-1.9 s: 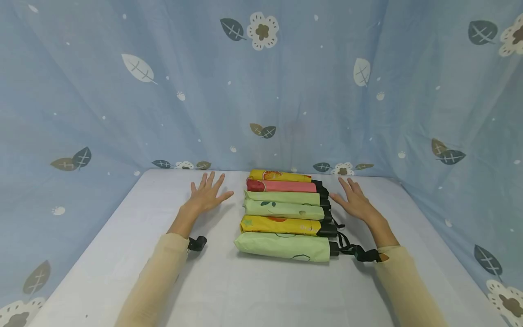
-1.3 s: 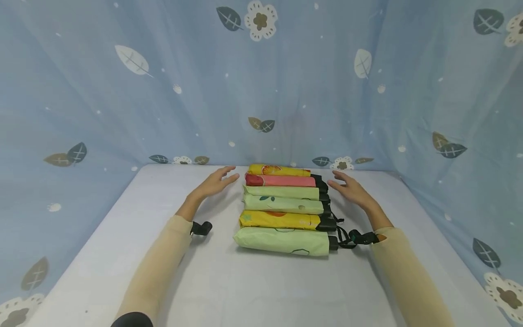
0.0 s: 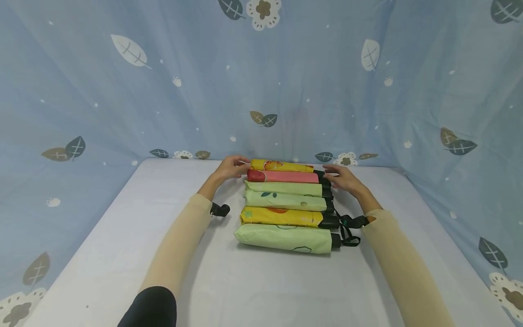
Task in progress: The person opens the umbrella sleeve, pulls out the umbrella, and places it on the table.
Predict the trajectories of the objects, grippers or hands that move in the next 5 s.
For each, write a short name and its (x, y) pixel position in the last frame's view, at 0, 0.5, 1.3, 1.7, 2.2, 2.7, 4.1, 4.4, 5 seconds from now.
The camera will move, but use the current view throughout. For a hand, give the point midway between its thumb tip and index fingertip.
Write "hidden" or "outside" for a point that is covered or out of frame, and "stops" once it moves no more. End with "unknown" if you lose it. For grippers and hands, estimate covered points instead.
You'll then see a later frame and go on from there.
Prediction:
right hand: (323, 171) (321, 173) (320, 172) (319, 172) (319, 172) (323, 171) (327, 171) (333, 171) (340, 172)

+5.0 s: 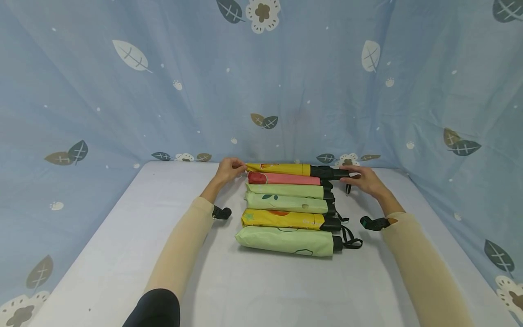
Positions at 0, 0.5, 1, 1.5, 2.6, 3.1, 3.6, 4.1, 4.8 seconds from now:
black and pink folded umbrella: (325, 173) (326, 172) (332, 173) (338, 175) (348, 176) (353, 176) stops
right hand: (341, 174) (343, 173) (356, 173) (364, 177) (381, 181) (388, 184) (390, 182) (382, 174) (353, 175)

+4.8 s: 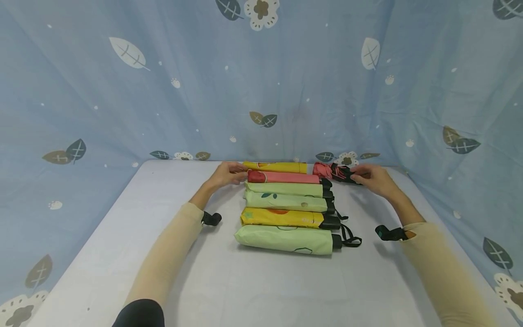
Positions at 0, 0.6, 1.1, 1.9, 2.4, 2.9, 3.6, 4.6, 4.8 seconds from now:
right hand: (352, 174) (331, 182) (325, 183) (322, 183) (321, 182) (321, 182) (320, 179) (322, 177) (325, 176)

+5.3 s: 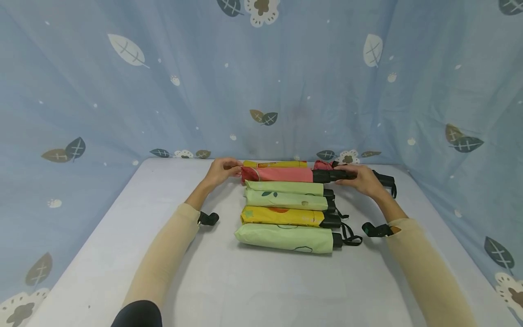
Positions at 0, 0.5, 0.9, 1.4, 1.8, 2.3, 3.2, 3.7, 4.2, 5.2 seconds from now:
black and yellow folded umbrella: (331, 175) (336, 177) (337, 177) (345, 180) (351, 182) (357, 184) (358, 185) (360, 188) (356, 188) (368, 189)
left hand: (239, 167) (238, 169) (236, 168) (237, 169) (237, 170) (237, 170) (236, 170) (236, 169) (232, 170) (244, 182)
right hand: (336, 176) (346, 176) (353, 177) (364, 180) (374, 181) (382, 184) (390, 189) (392, 194) (390, 195) (351, 187)

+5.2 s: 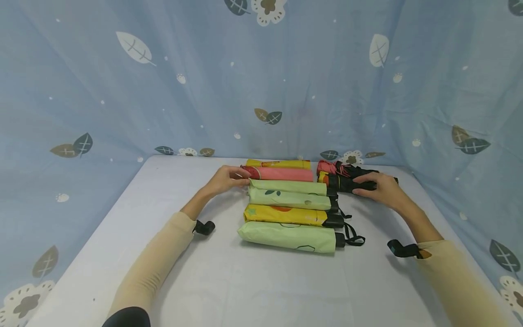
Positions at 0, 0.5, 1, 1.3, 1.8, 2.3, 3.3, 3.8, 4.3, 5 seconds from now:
black and coral folded umbrella: (332, 192) (332, 192) (332, 191) (333, 191) (334, 190) (335, 190) (336, 187) (338, 187) (341, 188) (345, 189)
right hand: (355, 187) (335, 193) (328, 193) (328, 193) (327, 193) (327, 192) (328, 189) (336, 188) (346, 189) (356, 190)

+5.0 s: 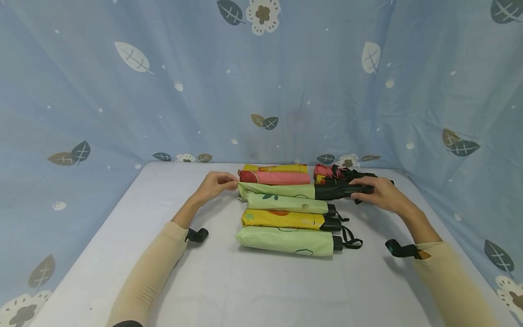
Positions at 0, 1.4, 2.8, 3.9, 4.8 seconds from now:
black and coral folded umbrella: (341, 192) (357, 195) (365, 204) (373, 206) (373, 206)
left hand: (235, 184) (233, 184) (235, 183) (232, 190) (246, 195)
right hand: (351, 192) (382, 196) (403, 212) (382, 203) (341, 211)

